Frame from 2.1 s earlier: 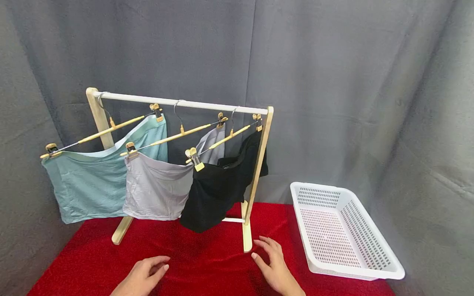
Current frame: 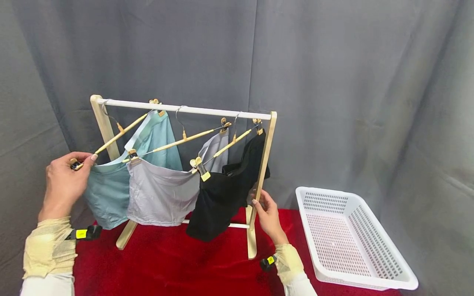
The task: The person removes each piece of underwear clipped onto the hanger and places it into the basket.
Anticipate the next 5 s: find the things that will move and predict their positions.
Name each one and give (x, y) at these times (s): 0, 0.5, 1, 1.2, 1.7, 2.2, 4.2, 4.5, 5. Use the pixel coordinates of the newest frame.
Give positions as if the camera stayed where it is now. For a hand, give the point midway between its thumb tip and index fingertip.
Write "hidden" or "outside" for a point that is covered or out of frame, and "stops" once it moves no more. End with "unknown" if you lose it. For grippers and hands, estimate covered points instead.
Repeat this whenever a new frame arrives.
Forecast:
teal underwear: (113, 183) (113, 180) (113, 178) (113, 176) (110, 180) (97, 188) (121, 276) (144, 273) (182, 253)
wooden clip hanger: (122, 132) (122, 131) (120, 130) (116, 126) (103, 128) (83, 136) (116, 256) (146, 249) (182, 222)
left hand: (102, 154) (102, 153) (99, 151) (96, 149) (82, 155) (58, 168) (69, 265) (107, 259) (144, 232)

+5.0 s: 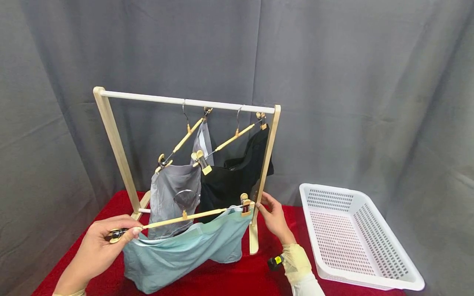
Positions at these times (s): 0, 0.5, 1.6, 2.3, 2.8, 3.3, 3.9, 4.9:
teal underwear: (185, 249) (215, 242) (226, 239) (227, 242) stops
wooden clip hanger: (185, 218) (218, 205) (225, 203) (226, 205) (228, 207) (231, 207) stops
left hand: (147, 227) (180, 212) (191, 209) (193, 209) (195, 209) stops

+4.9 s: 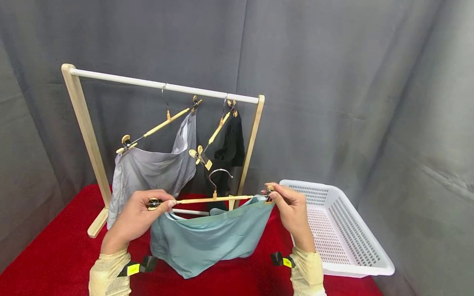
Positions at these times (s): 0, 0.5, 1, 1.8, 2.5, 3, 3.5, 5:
teal underwear: (209, 238) (206, 247) (197, 253) (198, 253) stops
wooden clip hanger: (215, 199) (217, 200) (217, 198) (222, 204) (225, 205) (230, 200) stops
left hand: (179, 201) (181, 202) (181, 201) (187, 204) (189, 204) (187, 197) (184, 196) (182, 198)
right hand: (268, 187) (269, 188) (267, 186) (260, 201) (258, 204) (262, 201) stops

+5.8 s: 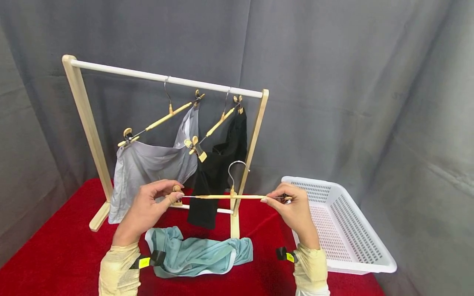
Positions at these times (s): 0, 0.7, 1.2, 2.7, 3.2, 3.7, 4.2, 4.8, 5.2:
teal underwear: (199, 254) (199, 254) (199, 254) (199, 254) (187, 254) (188, 251) (202, 244) (215, 233) (234, 222)
wooden clip hanger: (232, 197) (229, 196) (227, 197) (216, 193) (218, 193) (217, 194) (217, 193) (214, 190) (212, 189)
right hand: (266, 197) (264, 198) (261, 198) (207, 247) (192, 250) (195, 246) (209, 226) (224, 222) (245, 212)

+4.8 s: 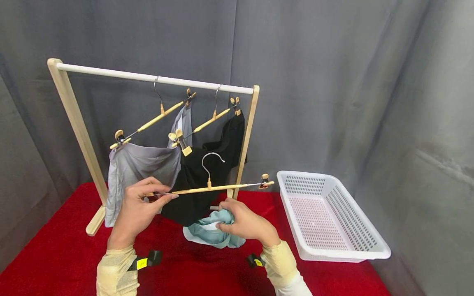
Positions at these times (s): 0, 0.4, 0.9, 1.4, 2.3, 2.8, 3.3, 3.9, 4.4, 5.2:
teal underwear: (213, 230) (230, 218) (237, 210) (238, 208) (288, 202) (314, 200) (317, 213) (319, 231) stops
wooden clip hanger: (210, 188) (208, 187) (211, 183) (206, 179) (204, 178) (205, 179) (204, 178) (203, 178) (204, 181) (200, 180)
left hand: (178, 191) (177, 190) (181, 188) (176, 185) (174, 185) (175, 185) (174, 185) (173, 185) (172, 186) (166, 185)
right hand: (221, 219) (242, 209) (250, 201) (251, 198) unknown

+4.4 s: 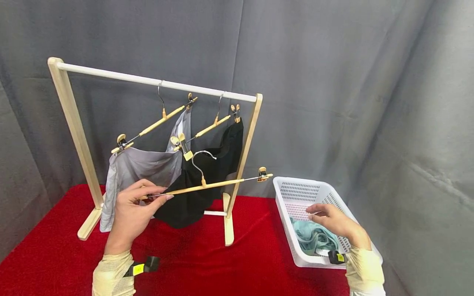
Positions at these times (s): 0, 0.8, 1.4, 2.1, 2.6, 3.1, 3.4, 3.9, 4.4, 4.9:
wooden clip hanger: (204, 187) (201, 186) (201, 186) (203, 184) (204, 178) (140, 164) (87, 149) (76, 137) (87, 122) (97, 108)
left hand: (172, 191) (167, 191) (167, 190) (169, 190) (163, 192) (94, 188) (33, 180) (27, 163) (50, 145) (65, 128)
right hand: (304, 212) (247, 186) (238, 179) stops

